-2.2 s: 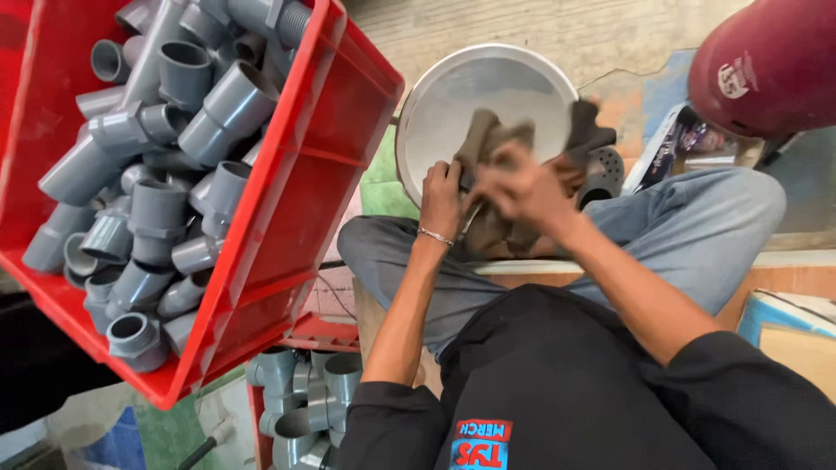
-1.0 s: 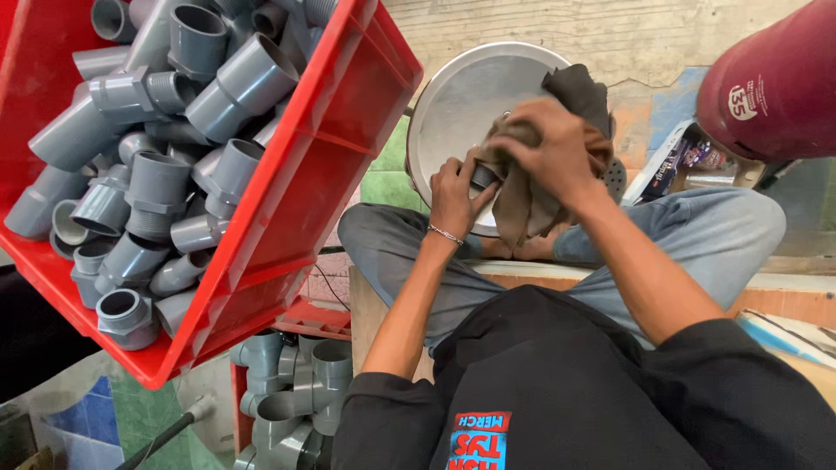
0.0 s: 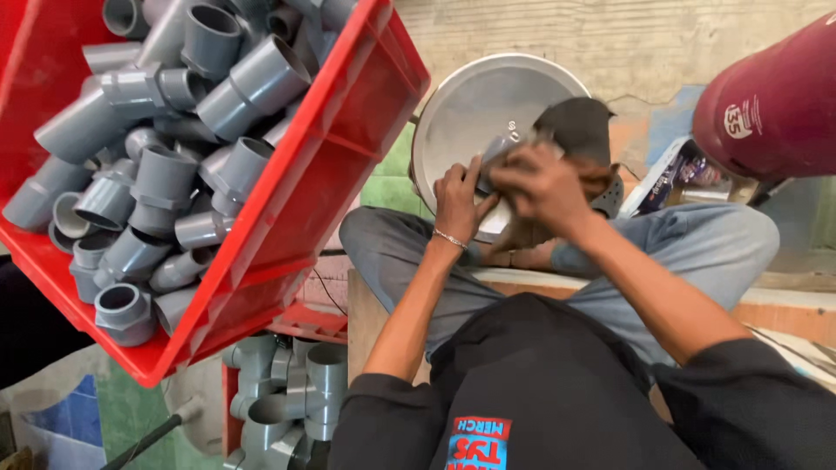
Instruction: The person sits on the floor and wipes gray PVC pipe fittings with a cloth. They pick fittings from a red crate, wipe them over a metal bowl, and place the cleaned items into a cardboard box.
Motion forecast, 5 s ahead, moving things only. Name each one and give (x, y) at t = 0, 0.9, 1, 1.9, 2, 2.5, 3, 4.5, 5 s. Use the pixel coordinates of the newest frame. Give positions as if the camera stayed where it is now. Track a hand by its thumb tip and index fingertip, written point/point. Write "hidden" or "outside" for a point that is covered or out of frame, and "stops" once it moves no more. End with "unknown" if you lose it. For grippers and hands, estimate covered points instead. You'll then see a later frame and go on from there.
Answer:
olive and brown cloth: (559, 157) (549, 176) (544, 186) (552, 170) (553, 177) (548, 171) (546, 178) (535, 190) (538, 184)
gray PVC pipe fitting: (494, 162) (498, 179) (502, 173) (500, 172) (509, 170) (505, 175) (501, 180) (501, 176) (506, 167)
left hand: (502, 195)/(480, 157) (506, 197)/(485, 171) (505, 197)/(484, 172) (505, 202)/(484, 176) (503, 202)/(487, 173) (507, 204)/(484, 188) (510, 201)/(487, 180) stops
right hand: (502, 174)/(498, 170) (505, 168)/(508, 167) (510, 155)/(510, 158) (532, 179)/(514, 177) (551, 153)/(538, 147) (501, 205)/(491, 196) (523, 178)/(512, 173) (517, 172)/(507, 162) (540, 165)/(524, 156)

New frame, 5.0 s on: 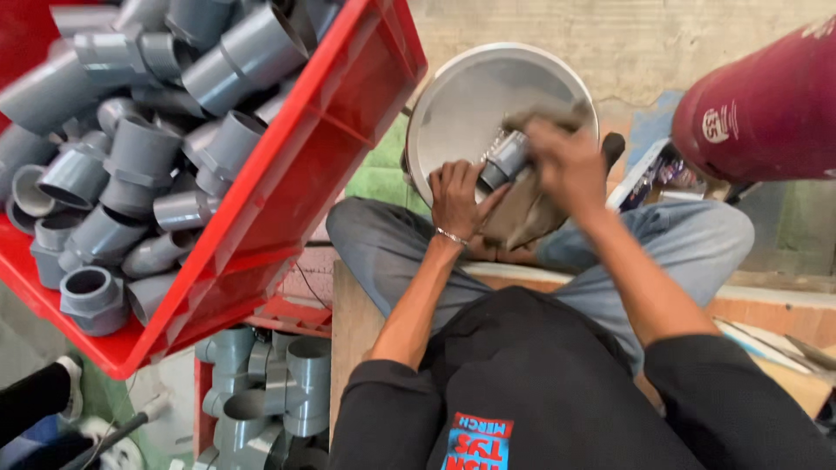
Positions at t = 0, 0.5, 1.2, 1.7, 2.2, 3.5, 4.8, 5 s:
olive and brown cloth: (538, 176) (534, 168) (537, 183) (524, 175) (531, 185) (525, 177) (548, 157) (528, 123)
gray PVC pipe fitting: (506, 159) (504, 163) (502, 169) (501, 170) (500, 170) hidden (488, 160) (471, 162)
left hand: (508, 191)/(485, 169) (511, 191)/(482, 173) (515, 190)/(484, 164) (501, 194)/(479, 176) (515, 192)/(486, 167) (505, 194)/(482, 176) (492, 184)/(472, 154) (476, 183)/(458, 150)
right hand: (541, 158)/(526, 148) (509, 184)/(500, 182) (522, 151)/(515, 137) (503, 189)/(493, 184) (518, 166)/(509, 155) (513, 193)/(501, 186) (535, 81)/(527, 68) (491, 141)/(477, 91)

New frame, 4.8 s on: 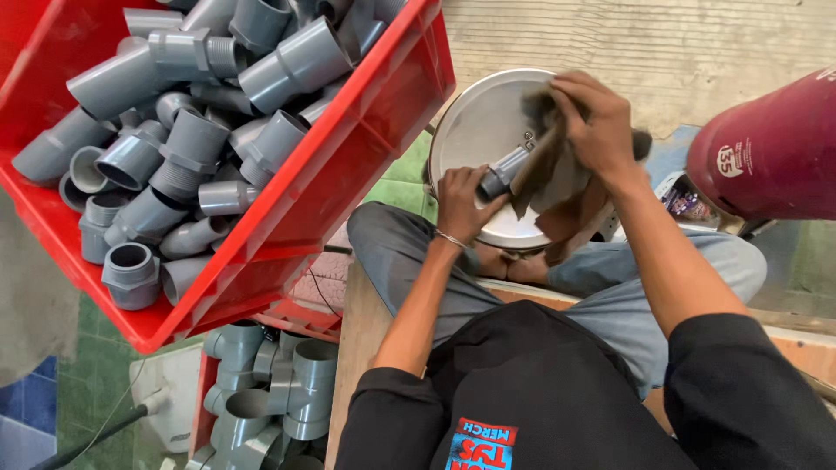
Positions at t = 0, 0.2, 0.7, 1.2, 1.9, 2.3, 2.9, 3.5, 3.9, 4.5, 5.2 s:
olive and brown cloth: (562, 170) (544, 138) (545, 145) stops
gray PVC pipe fitting: (503, 172) (487, 173) (469, 180) (433, 123) outside outside outside hidden hidden hidden hidden
left hand: (505, 196)/(488, 166) (490, 194)/(474, 161) (466, 204)/(453, 172) (435, 157)/(406, 113) (168, 43)/outside outside (194, 24)/outside outside (572, 15)/outside outside (720, 411)/(712, 409)
right hand: (552, 99)/(545, 87) (507, 154)/(497, 106) (484, 196)/(471, 164) (461, 145)/(421, 103) (199, 22)/outside outside outside outside (596, 24)/outside outside outside/(785, 465)

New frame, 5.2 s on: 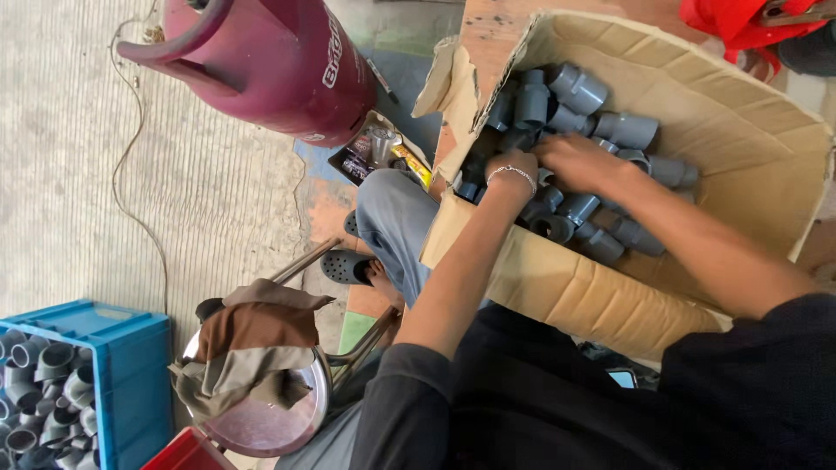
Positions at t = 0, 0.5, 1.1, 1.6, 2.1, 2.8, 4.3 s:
gray PVC pipe fitting: hidden hidden (547, 179) (496, 136) (301, 285) (254, 431) (262, 405)
left hand: (523, 175)/(523, 179) (517, 189)/(515, 174) (532, 174)/(530, 167) (489, 165)/(459, 140) (313, 307)/(289, 305) (259, 434)/(255, 437) (289, 386)/(264, 386)
right hand: (552, 175)/(546, 169) (541, 176)/(536, 176) (552, 198)/(546, 176) (510, 156)/(479, 122) (333, 284)/(285, 280) (269, 435)/(252, 414) (253, 419)/(239, 425)

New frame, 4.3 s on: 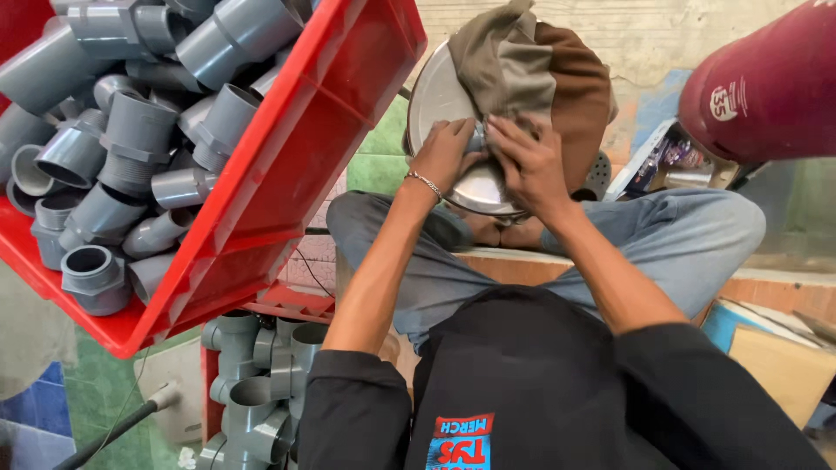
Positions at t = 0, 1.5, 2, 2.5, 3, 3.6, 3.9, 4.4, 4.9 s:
right hand: (493, 145)/(487, 129) (497, 168)/(490, 144) (497, 172)/(495, 149) (495, 139)/(490, 117) (503, 127)/(498, 111) (496, 122)/(494, 109) (500, 116)/(497, 107) (504, 121)/(495, 113) (501, 126)/(498, 111)

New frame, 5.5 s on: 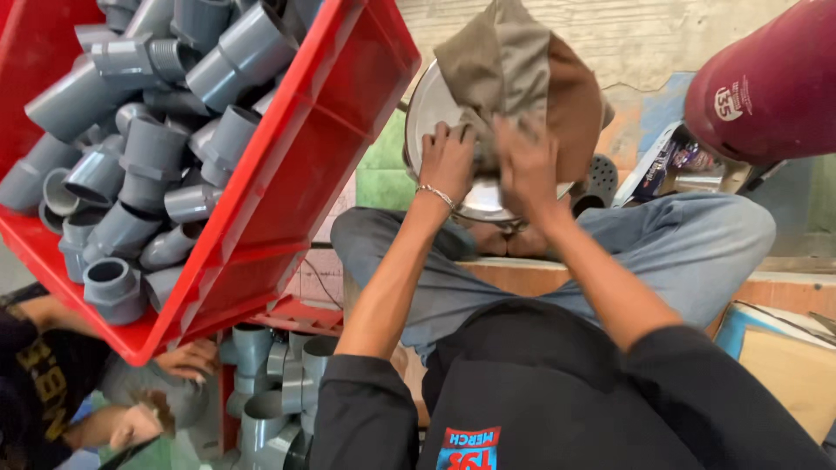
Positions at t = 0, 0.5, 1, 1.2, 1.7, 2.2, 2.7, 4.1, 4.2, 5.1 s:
olive and brown cloth: (522, 91) (518, 98) (521, 94) (520, 84) (523, 88) (532, 112) (537, 125) (524, 152) stops
gray PVC pipe fitting: hidden hidden hidden hidden (471, 158) (464, 150) (468, 147) (483, 144) (478, 147) (486, 154)
left hand: (476, 154)/(473, 134) (463, 167)/(471, 140) (461, 176)/(468, 142) (461, 162)/(470, 140) (470, 176)/(466, 144) (445, 175)/(467, 122) (472, 185)/(456, 112) (484, 171)/(468, 139) (476, 172)/(468, 136) (495, 171)/(476, 148)
right hand: (505, 150)/(494, 121) (495, 172)/(490, 150) (498, 164)/(487, 142) (494, 123)/(489, 116) (493, 129)/(491, 123) (518, 120)/(528, 96) (519, 165)/(520, 128) (521, 146)/(505, 123) (514, 150)/(494, 135) (509, 135)/(487, 133)

